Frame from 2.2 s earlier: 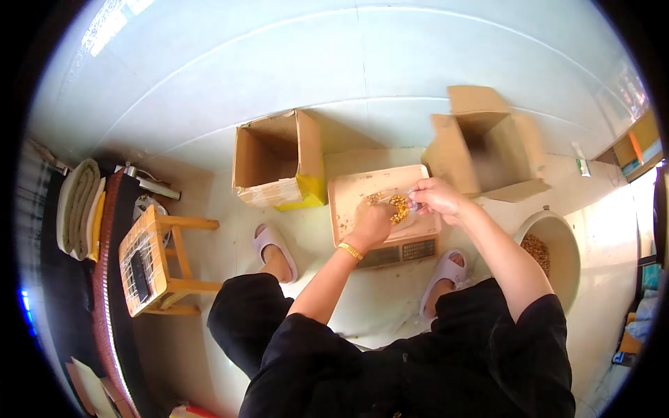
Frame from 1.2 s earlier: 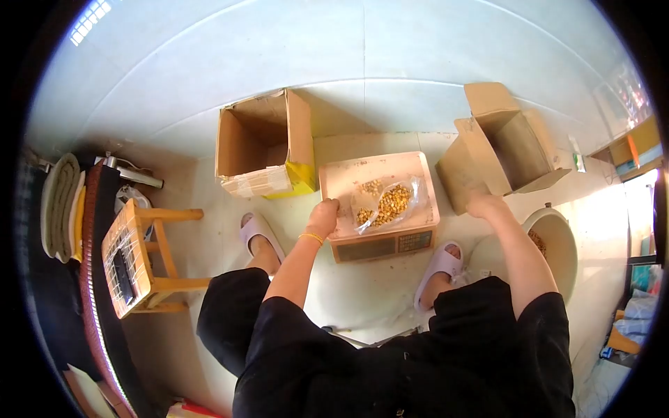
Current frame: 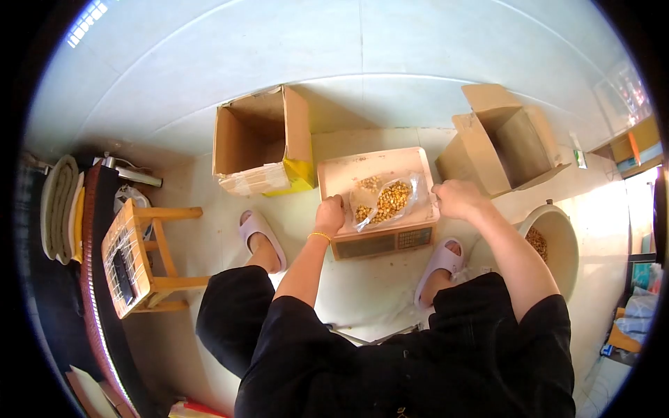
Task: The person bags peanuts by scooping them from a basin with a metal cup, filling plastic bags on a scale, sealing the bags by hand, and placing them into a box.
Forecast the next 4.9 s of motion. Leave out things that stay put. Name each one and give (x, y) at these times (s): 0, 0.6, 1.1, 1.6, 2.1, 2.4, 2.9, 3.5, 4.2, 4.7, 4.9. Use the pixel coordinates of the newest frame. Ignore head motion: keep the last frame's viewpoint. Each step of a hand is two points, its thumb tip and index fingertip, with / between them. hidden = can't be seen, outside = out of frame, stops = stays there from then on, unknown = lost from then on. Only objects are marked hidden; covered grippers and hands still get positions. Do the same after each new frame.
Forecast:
clear plastic bag of peanuts: (389, 202) (400, 197) (390, 201) (392, 201) (405, 205) (393, 203) (391, 203) (393, 202) (401, 201) (422, 268) (422, 268)
brown cardboard box with open flaps: (504, 146) (504, 146) (504, 146) (504, 146) (504, 146) (504, 146) (504, 146) (504, 146) (506, 149) (543, 134) (531, 68)
left hand: (342, 207)/(340, 203) (393, 206)/(394, 202) (338, 219)/(337, 208) (338, 216)/(335, 214) (387, 197)/(385, 190) (333, 212)/(330, 202) (343, 229)/(340, 228) (336, 206)/(335, 201) (384, 224)/(388, 216) (410, 223)/(416, 197) (469, 309)/(636, 297)
right hand: (441, 204)/(441, 197) (452, 198)/(447, 195) (445, 198)/(444, 193) (448, 202)/(441, 196) (451, 203)/(443, 197) (447, 200)/(441, 193) (445, 202)/(440, 196) (447, 200)/(441, 194) (505, 170)/(512, 158) (580, 189)/(578, 184) (615, 274)/(619, 280)

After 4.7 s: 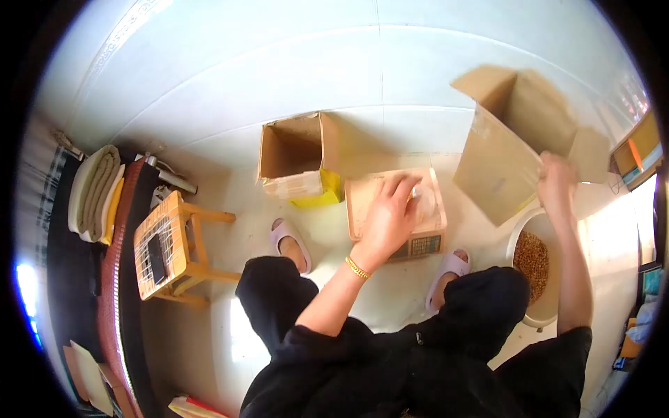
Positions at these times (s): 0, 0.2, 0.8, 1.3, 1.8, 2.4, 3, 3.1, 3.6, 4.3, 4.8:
clear plastic bag of peanuts: (421, 201) (421, 201) (421, 201) (421, 201) (421, 201) (402, 210) (399, 190) (400, 187) (394, 194) (392, 195) (388, 199)
brown cardboard box with open flaps: (523, 141) (483, 90) (143, 402) (243, 411) (204, 397) (204, 397) (204, 397) (204, 397) (204, 397) hidden hidden
left hand: (414, 198)/(417, 178) (438, 199)/(487, 137) (161, 377)/(158, 378) (234, 390)/(233, 395) (179, 367)/(171, 369) (390, 224)/(378, 212) (379, 186)/(377, 187) (379, 179)/(376, 180) (381, 188)/(380, 187) (387, 198)/(389, 192) (383, 185)/(384, 179)
right hand: (546, 171)/(544, 168) (537, 179)/(536, 177) (371, 286)/(362, 279) (416, 297)/(408, 289) (528, 263)/(532, 254) (435, 210)/(445, 209) (415, 161)/(415, 167) (421, 157)/(422, 163) (396, 181)/(392, 178) (391, 188)/(392, 194) (392, 187)/(391, 193)

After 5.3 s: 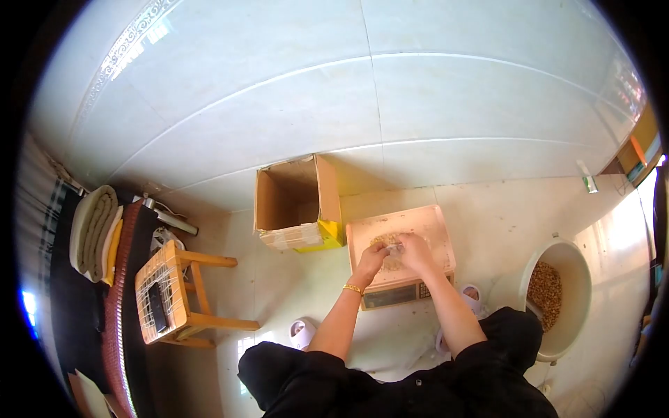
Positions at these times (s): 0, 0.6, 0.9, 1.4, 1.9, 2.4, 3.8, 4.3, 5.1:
left hand: (389, 250)/(391, 252) (394, 243)/(397, 239) (383, 237)/(384, 231) (356, 260)/(358, 259) (394, 246)/(391, 246) (392, 249)/(398, 241) (389, 254)/(391, 249) (378, 253)/(382, 250) (321, 219)/(314, 217)
right hand: (398, 247)/(397, 242) (401, 246)/(402, 241) (399, 243)/(399, 241) (425, 254)/(428, 254) (394, 256)/(391, 250) (391, 249)/(391, 250) (399, 255)/(398, 258) (400, 256)/(403, 248) (394, 265)/(397, 246)

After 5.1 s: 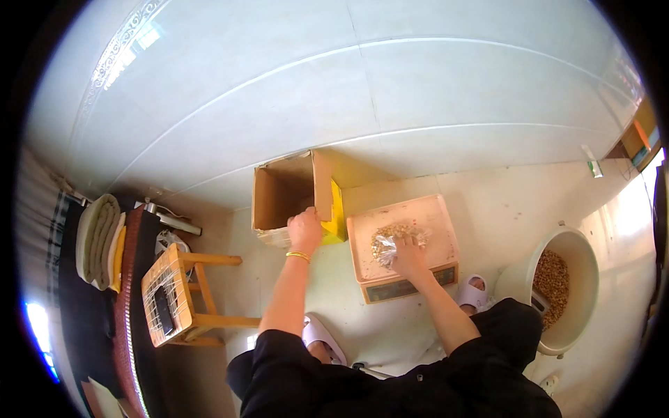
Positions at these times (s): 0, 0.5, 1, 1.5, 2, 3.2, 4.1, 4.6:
clear plastic bag of peanuts: (395, 245) (400, 244) (396, 247) (359, 230) (298, 271) (317, 271) (293, 216) (294, 212)
yellow-sided cardboard box: (297, 199) (287, 225) (304, 266) (300, 270) (300, 270) (300, 270) (284, 211) (291, 205)
left hand: (319, 214)/(312, 213) (256, 271)/(259, 268) (269, 313)/(272, 309) (300, 281)/(302, 249) (287, 264)/(286, 261) (311, 309)/(311, 299) (242, 225)/(239, 224) (244, 221)/(231, 208)
right hand: (396, 258)/(398, 239) (397, 261)/(393, 236) (401, 257)/(393, 241) (369, 228)/(367, 220) (328, 247)/(322, 223) (346, 252)/(350, 245) (302, 237)/(317, 211) (426, 209)/(418, 191)

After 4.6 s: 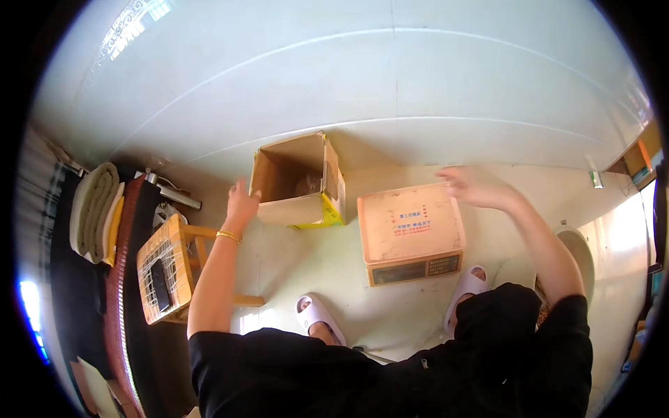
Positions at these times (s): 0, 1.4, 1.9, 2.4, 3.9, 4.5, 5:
round pale basin of peanuts: (568, 272) (565, 292) stops
empty clear plastic bag: hidden hidden hidden (491, 316) (406, 253) (421, 256) (413, 251)
left hand: (256, 192)/(242, 178) (402, 296)/(413, 274) (388, 304)/(399, 285) (381, 306)/(391, 288) (374, 251)/(369, 250) (384, 264)/(362, 245) (377, 257)/(380, 262)
right hand: (449, 190)/(441, 173) (541, 315)/(536, 319) (545, 316)/(542, 313) (499, 322)/(505, 324) (450, 226)/(447, 218) (434, 230)/(430, 219) (458, 226)/(453, 216)

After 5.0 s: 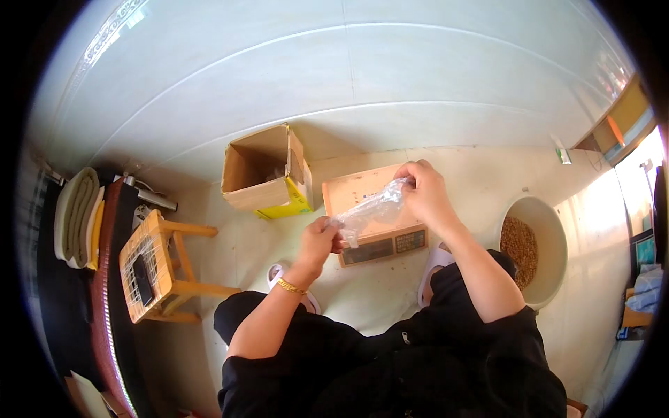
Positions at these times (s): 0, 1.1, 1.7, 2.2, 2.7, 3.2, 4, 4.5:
empty clear plastic bag: (368, 213) (349, 225) (351, 226) (350, 227) (373, 219) (374, 231) (373, 229) (390, 226)
left hand: (336, 223)/(340, 228) (312, 219)/(326, 222) (322, 216)/(322, 224) (325, 211)/(339, 215) (308, 212)/(320, 219) (319, 214)/(331, 206) (328, 209)/(338, 211) (348, 201)/(356, 204)
right hand: (406, 185)/(400, 176) (390, 203)/(379, 191) (390, 214)/(383, 210) (385, 241)/(381, 239) (398, 228)/(384, 212) (370, 240)/(358, 214) (509, 261)/(513, 256) (494, 267)/(501, 268)

